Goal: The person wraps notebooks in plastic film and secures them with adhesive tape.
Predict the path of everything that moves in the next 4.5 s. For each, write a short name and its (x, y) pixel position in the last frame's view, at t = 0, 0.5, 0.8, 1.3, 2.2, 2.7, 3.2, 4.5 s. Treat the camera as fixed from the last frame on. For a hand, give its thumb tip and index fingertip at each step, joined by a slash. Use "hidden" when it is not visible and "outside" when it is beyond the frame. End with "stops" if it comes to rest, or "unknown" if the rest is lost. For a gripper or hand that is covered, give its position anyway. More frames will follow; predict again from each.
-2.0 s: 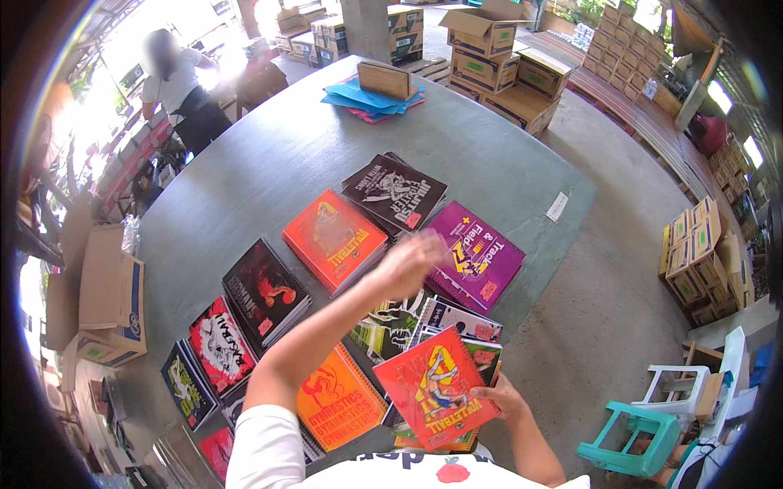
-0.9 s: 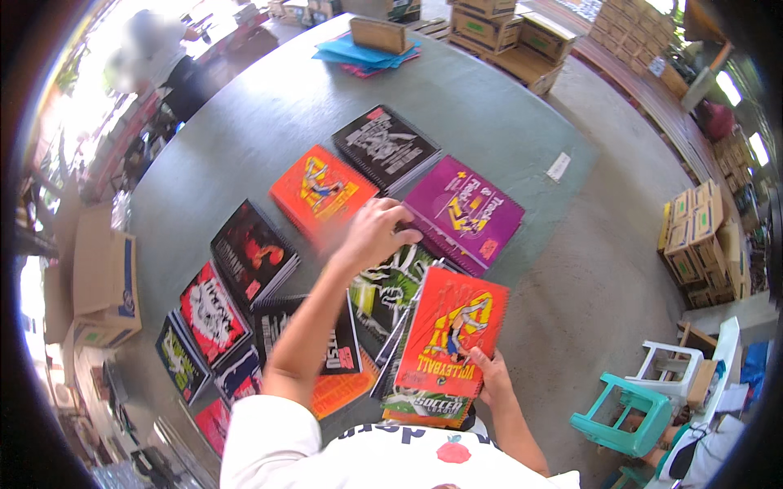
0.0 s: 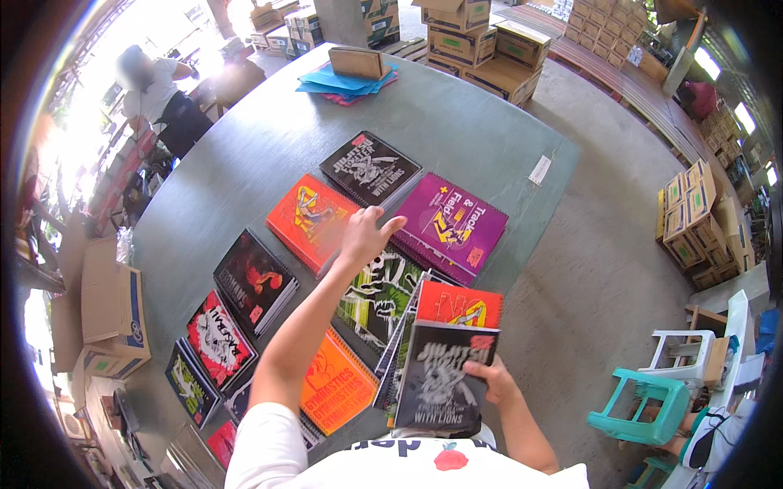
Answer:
stack of spiral notebooks: (445, 330) (441, 338) (431, 377) outside outside outside outside (196, 488)
black Jiujitsu Fighter notebook: (445, 377) (437, 368) (433, 412) hidden hidden hidden hidden hidden
purple Track & Field notebook: (449, 224) (419, 189) (458, 347) hidden hidden hidden hidden hidden
left hand: (405, 228)/(384, 223) (359, 120)/(364, 125) (413, 304)/(399, 288) outside outside outside outside outside
right hand: (476, 363)/(463, 344) (484, 332)/(459, 334) (485, 348)/(466, 337) (392, 456)/(378, 428) outside/(181, 488) outside outside outside

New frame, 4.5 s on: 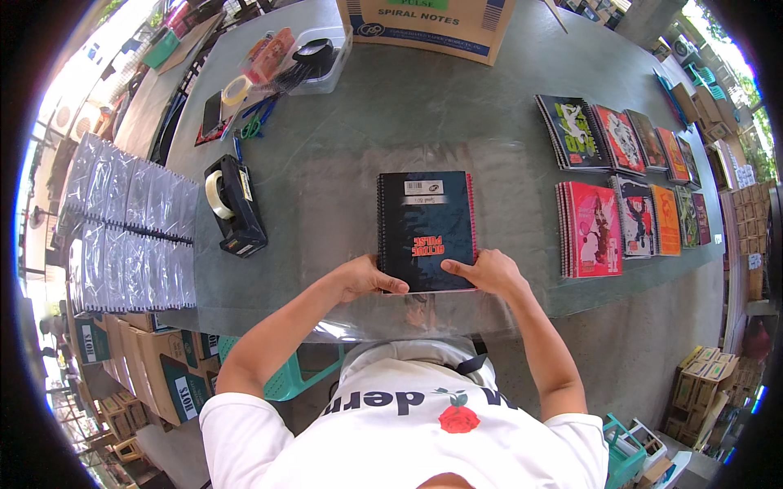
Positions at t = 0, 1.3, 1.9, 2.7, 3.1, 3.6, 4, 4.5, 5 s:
clear plastic film sheet: (414, 238) (424, 243) (429, 232) (433, 233) (436, 239) (433, 242) (425, 239) (421, 244) (407, 238)
left hand: (406, 292)/(406, 269) (493, 321)/(485, 313) (471, 323)/(464, 303) (409, 220)/(375, 180) (439, 210)/(430, 161) (446, 220)/(473, 204) (434, 233)/(464, 215) (462, 161)/(456, 159) (331, 200)/(332, 200)
right hand: (440, 268)/(477, 285) (507, 283)/(518, 298) (570, 211)/(525, 216) (444, 239)/(460, 250) (411, 251)/(420, 254) (413, 261)/(421, 249) (429, 258)/(435, 244) (408, 252)/(427, 223) (412, 243)/(422, 211)

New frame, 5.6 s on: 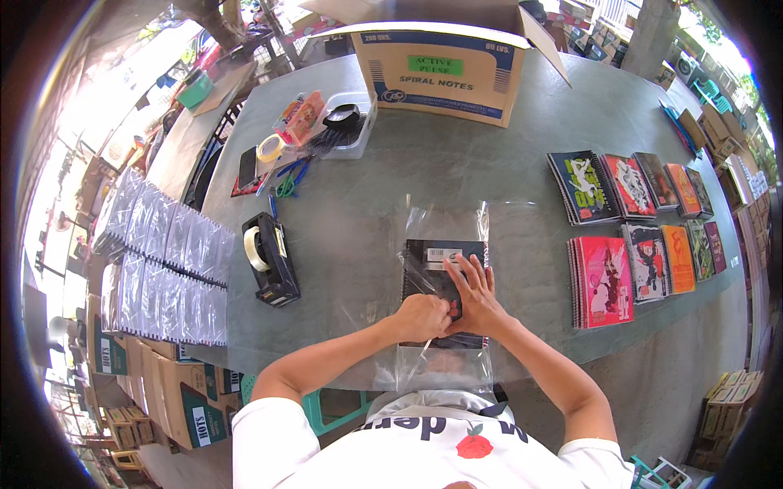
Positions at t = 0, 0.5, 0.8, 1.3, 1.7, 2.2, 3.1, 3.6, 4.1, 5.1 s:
stack of spiral notebooks: (445, 293) (445, 294) (443, 294) (444, 293) (444, 293) (443, 293) (447, 301) (453, 312) (449, 310) (443, 319)
clear plastic film sheet: (445, 296) (444, 295) (443, 295) (446, 294) (447, 293) (445, 295) (448, 309) (453, 320) (447, 316) (443, 314)
left hand: (444, 320)/(436, 316) (419, 230)/(429, 211) (407, 198)/(405, 191) (272, 302)/(270, 303) (269, 283)/(272, 290) (404, 290)/(394, 290) (414, 331)/(406, 260) (432, 360)/(447, 334) (369, 358)/(409, 340) (403, 347)/(409, 322)
right hand: (441, 335)/(440, 272) (443, 339)/(440, 312) (445, 337)/(441, 310) (443, 307)/(449, 297) (455, 317)/(452, 258) (444, 321)/(454, 251) (476, 341)/(488, 274) (480, 342)/(510, 318) (482, 344)/(509, 330) (450, 352)/(452, 334)

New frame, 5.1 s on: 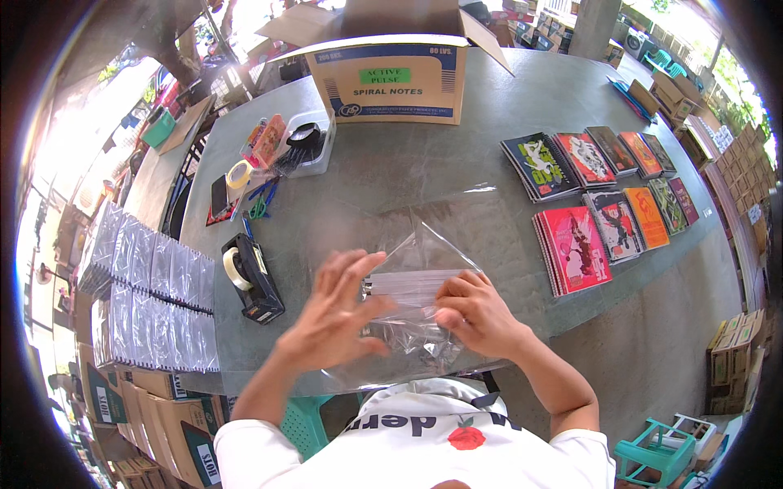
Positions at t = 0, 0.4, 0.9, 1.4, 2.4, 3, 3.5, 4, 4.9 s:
stack of spiral notebooks: (418, 296) (421, 288) (424, 308) (418, 297) (412, 299) (459, 275) (466, 268) (477, 302) hidden
clear plastic film sheet: (418, 296) (421, 291) (424, 314) (417, 311) (416, 307) (459, 275) (471, 262) (477, 296) hidden
left hand: (387, 334)/(387, 307) (403, 297)/(397, 263) (403, 339)/(417, 326) (242, 296)/(248, 304) (417, 319)/(413, 321) (495, 328)/(494, 318) (427, 211)/(420, 185) (410, 213)/(422, 194) (451, 297)/(460, 290)
right hand: (433, 331)/(432, 315) (441, 283)/(449, 250) (438, 337)/(430, 308) (446, 311)/(433, 291) (429, 317)/(423, 291) (468, 319)/(486, 253) (492, 272)/(503, 264) (496, 293)/(509, 277) (472, 310)/(483, 297)

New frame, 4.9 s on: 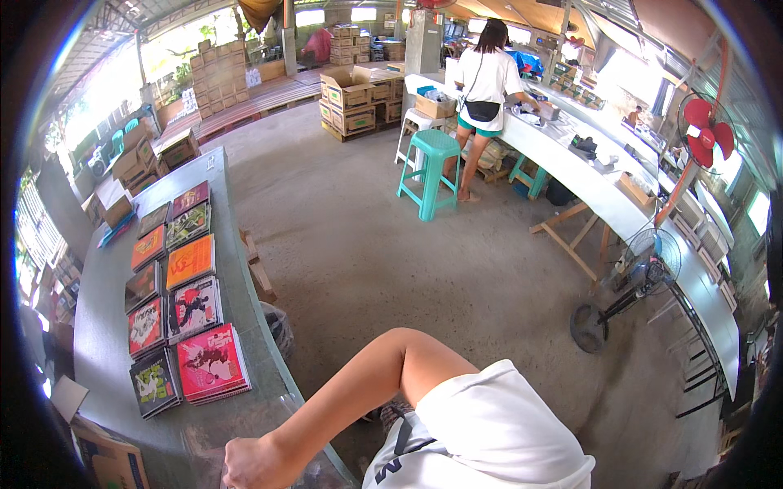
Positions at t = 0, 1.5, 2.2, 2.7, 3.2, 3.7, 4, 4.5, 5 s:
stack of spiral notebooks: hidden (243, 470) outside (239, 482) (236, 474) (248, 484) (245, 478) outside outside
clear plastic film sheet: hidden (237, 466) (228, 485) (239, 482) (236, 474) (248, 484) (245, 478) outside outside
left hand: outside outside outside outside (242, 485)/(220, 477) outside outside unknown
right hand: (259, 488)/(247, 479) outside outside (280, 484)/(258, 482) (240, 475)/(218, 446) (274, 479)/(249, 479) (258, 467)/(241, 488) stops

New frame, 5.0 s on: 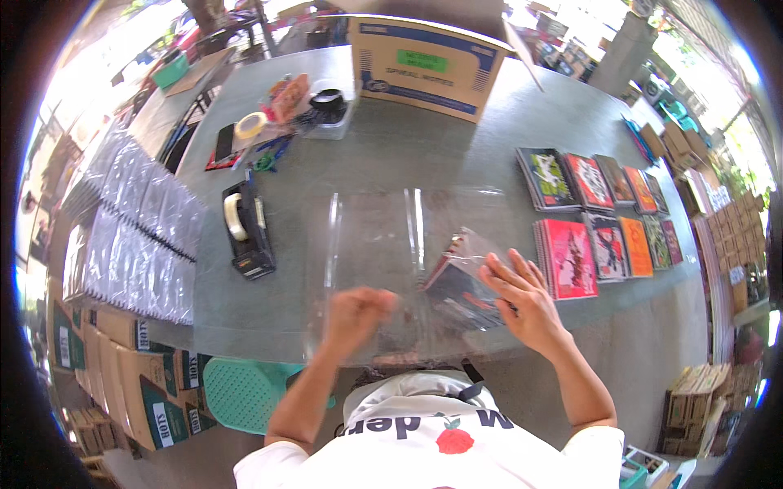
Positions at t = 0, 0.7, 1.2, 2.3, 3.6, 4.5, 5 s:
stack of spiral notebooks: (471, 284) (482, 300) (298, 268) hidden hidden hidden hidden
clear plastic film sheet: (471, 284) (482, 300) (298, 268) hidden hidden hidden hidden
navy and green badminton notebook: (547, 178) (547, 178) (547, 178) (547, 178) hidden (607, 277) (604, 312)
pink tennis notebook: (569, 258) (569, 258) (569, 258) (569, 258) hidden (524, 259) (653, 263)
left hand: (381, 296)/(380, 301) (381, 281)/(402, 289) (227, 325)/(233, 291) (420, 215)/(419, 212) (594, 211)/(595, 200) (520, 242)/(505, 230) (650, 275)/(657, 261)
right hand: (504, 303)/(484, 272) (523, 308)/(493, 333) (432, 266)/(373, 239) (465, 341)/(474, 322) (635, 298)/(614, 296) (639, 267)/(635, 263) (647, 262)/(635, 261)

